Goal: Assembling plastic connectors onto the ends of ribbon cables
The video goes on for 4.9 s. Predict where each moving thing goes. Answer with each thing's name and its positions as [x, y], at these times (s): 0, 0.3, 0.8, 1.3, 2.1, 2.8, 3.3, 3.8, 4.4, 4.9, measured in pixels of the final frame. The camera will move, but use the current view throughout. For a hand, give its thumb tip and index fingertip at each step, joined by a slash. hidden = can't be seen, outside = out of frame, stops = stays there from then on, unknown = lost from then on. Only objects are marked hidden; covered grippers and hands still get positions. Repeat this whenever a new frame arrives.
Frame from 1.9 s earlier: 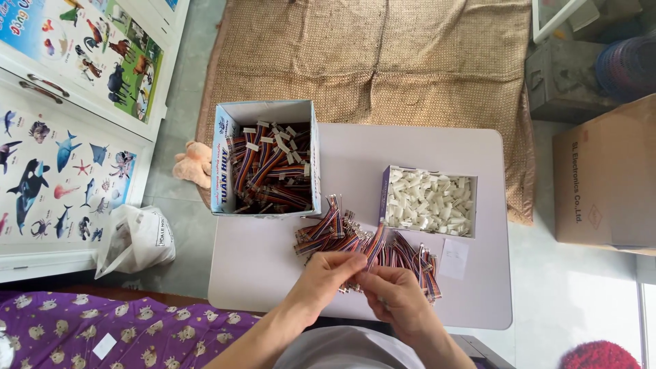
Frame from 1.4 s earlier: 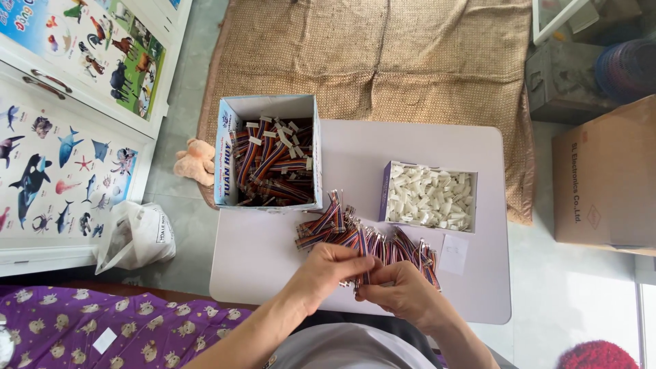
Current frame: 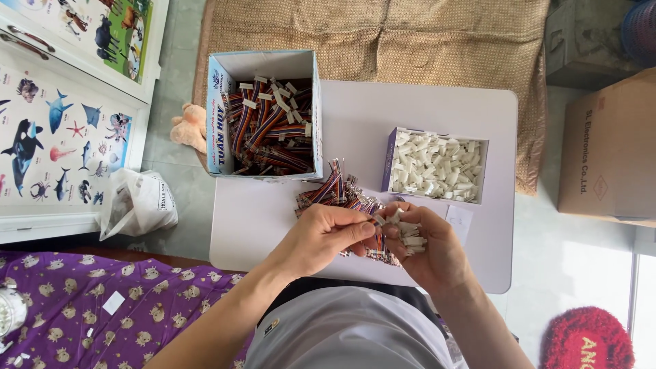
multicolored ribbon cable: [361, 222] [369, 233] [358, 220] [327, 239] [352, 236] [354, 222] [348, 226] [347, 223] [349, 225] [343, 211]
handful of white plastic connectors: [410, 237] [403, 237] [410, 227] [419, 235] [414, 231] [405, 228] [410, 224] [407, 227] [390, 231] [393, 220]
small white plastic connector: [380, 219] [384, 231] [376, 222] [379, 230] [374, 236] [371, 223] [373, 219] [371, 222] [357, 225] [359, 212]
left hand: [372, 228]/[380, 233] [377, 241]/[381, 248] [369, 228]/[374, 235] [366, 240]/[362, 247] [359, 243]/[358, 249] [364, 233]/[363, 244] [361, 214]/[358, 233] [359, 232]/[355, 245] [353, 232]/[358, 237] [346, 215]/[349, 211]
right hand: [402, 217]/[387, 206] [387, 212]/[376, 205] [375, 223]/[367, 217] [385, 233]/[376, 222] [380, 239]/[374, 228] [372, 226]/[373, 220] [373, 221]/[373, 216] [371, 226]/[372, 217] [354, 230]/[355, 223] [357, 217]/[359, 211]

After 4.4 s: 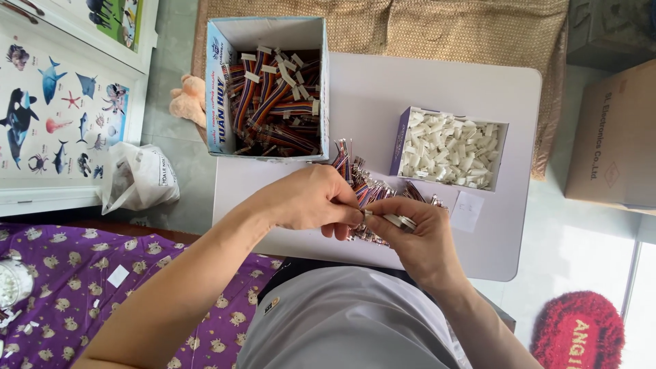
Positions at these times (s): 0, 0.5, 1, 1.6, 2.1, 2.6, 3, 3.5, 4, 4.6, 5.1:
multicolored ribbon cable: [359, 212] [352, 197] hidden hidden hidden hidden hidden hidden hidden hidden hidden
multicolored ribbon cable: hidden hidden hidden [358, 200] [354, 186] [361, 196] [354, 237] [353, 212] [346, 206] [350, 199] [347, 197]
handful of white plastic connectors: [402, 220] [405, 208] [420, 202] [408, 223] [399, 239] hidden hidden hidden [409, 211] [401, 199] [406, 218]
small white plastic connector: [367, 213] [369, 199] hidden hidden hidden hidden hidden hidden hidden hidden hidden
left hand: [363, 221]/[367, 225] [355, 202]/[358, 197] [295, 106]/[293, 86] [347, 200]/[330, 212] [372, 207]/[363, 219] [363, 176]/[375, 176] [379, 223]/[380, 233] [374, 195]/[379, 206] [371, 209]/[372, 225] [370, 204]/[371, 219] [374, 198]/[380, 206]
right hand: [364, 218]/[364, 211] [366, 204]/[369, 197] [422, 161]/[395, 174] [357, 212]/[375, 233] [375, 213]/[376, 219] [368, 227]/[367, 238] [372, 198]/[366, 218] [380, 182]/[370, 186] [394, 195]/[382, 190] [378, 200]/[366, 188] [388, 186]/[389, 183]

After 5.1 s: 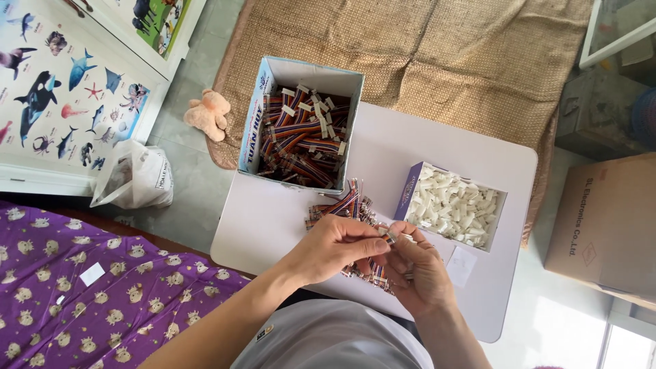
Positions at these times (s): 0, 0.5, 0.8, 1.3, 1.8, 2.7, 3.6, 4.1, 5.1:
multicolored ribbon cable: [361, 240] [366, 247] [369, 226] [361, 228] [367, 227] [361, 225] [372, 222] [351, 230] [364, 222]
handful of white plastic connectors: [408, 269] [411, 252] [414, 241] [423, 247] [422, 231] [418, 229] [420, 232] [418, 236] [410, 235]
small white plastic connector: [391, 237] [393, 252] [396, 230] [392, 228] [394, 224] [391, 227] [390, 226] [390, 228] [383, 227]
left hand: [386, 246]/[390, 254] [389, 261]/[381, 273] [392, 240]/[389, 247] [383, 240]/[379, 243] [389, 232]/[385, 240] [384, 235]/[380, 240] [390, 234]/[386, 236] [384, 224]/[383, 236] [376, 232]/[378, 241]
right hand: [396, 235]/[396, 233] [393, 260]/[384, 246] [392, 240]/[384, 228] [401, 233]/[392, 217] [403, 229]/[399, 216] [397, 234]/[398, 221] [394, 231]/[395, 222] [391, 236]/[389, 227] [382, 234]/[384, 226]

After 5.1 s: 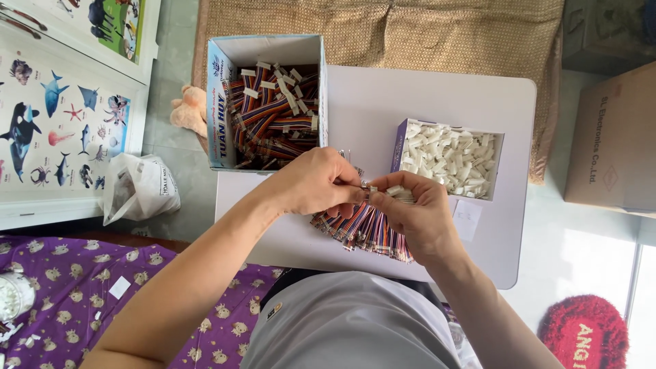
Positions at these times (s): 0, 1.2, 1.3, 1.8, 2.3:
multicolored ribbon cable: [355, 189] [268, 109] [260, 102] stops
handful of white plastic connectors: [401, 194] [431, 197] [432, 202] [447, 182] [459, 164]
left hand: [362, 198]/[366, 206] [295, 113]/[283, 71] [320, 163]/[331, 158] [349, 234]/[338, 225] [366, 228]/[356, 220]
right hand: [371, 198]/[373, 189] [421, 159]/[409, 168] [417, 171]/[407, 167] [381, 220]/[375, 229] [465, 144]/[453, 134]

